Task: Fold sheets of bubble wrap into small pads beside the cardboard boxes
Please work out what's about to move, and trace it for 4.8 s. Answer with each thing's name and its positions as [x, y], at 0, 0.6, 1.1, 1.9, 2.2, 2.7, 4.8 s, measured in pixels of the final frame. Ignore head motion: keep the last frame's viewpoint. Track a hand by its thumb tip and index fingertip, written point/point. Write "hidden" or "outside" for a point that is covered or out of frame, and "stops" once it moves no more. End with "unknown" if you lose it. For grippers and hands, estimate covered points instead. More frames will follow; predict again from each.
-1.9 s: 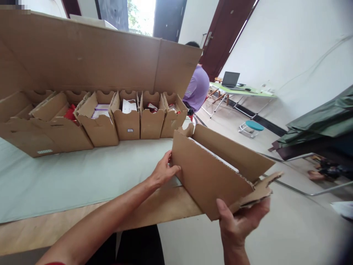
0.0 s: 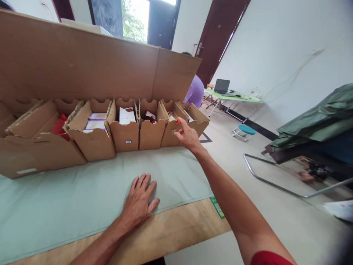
cardboard bin with red snack packets: [173, 125] [206, 186] [212, 199] [136, 155] [141, 149] [144, 148] [135, 148]
left hand: [155, 198]/[156, 183] [147, 188]/[144, 169] [170, 189]/[171, 166] [114, 191]/[105, 166] [120, 196]/[108, 170] [104, 185]/[95, 166] outside
right hand: [177, 133]/[177, 121] [242, 222]/[241, 213] [211, 240]/[229, 221] [157, 170]/[163, 159] [155, 175]/[159, 167] [153, 176]/[158, 167] unknown

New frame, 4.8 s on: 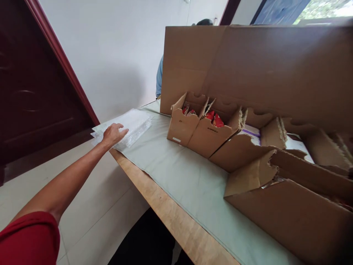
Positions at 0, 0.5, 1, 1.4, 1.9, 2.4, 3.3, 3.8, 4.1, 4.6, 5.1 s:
bubble wrap sheet: [126, 124] [129, 126] hidden outside outside outside outside outside outside outside outside
left hand: [127, 131]/[124, 128] [119, 119]/[116, 121] [164, 198]/[162, 191] outside [227, 241]/[215, 232] [238, 264]/[245, 258] outside [207, 249]/[201, 244] [204, 236]/[203, 220] [194, 226]/[196, 206] [211, 244]/[204, 206]

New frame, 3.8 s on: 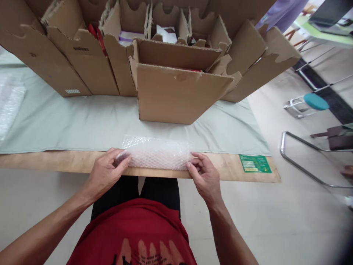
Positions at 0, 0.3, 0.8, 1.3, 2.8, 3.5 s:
bubble wrap sheet: [157, 154] [158, 153] [155, 152] [161, 167] [112, 135] [109, 137]
left hand: [128, 157]/[128, 158] [130, 151]/[128, 143] [123, 151]/[121, 137] [128, 152]/[125, 133] [105, 147]/[102, 133] [102, 159]/[98, 144]
right hand: [188, 162]/[190, 154] [188, 162]/[191, 150] [182, 150]/[183, 151] [191, 171]/[194, 167] [127, 158]/[114, 149] [124, 155]/[109, 150]

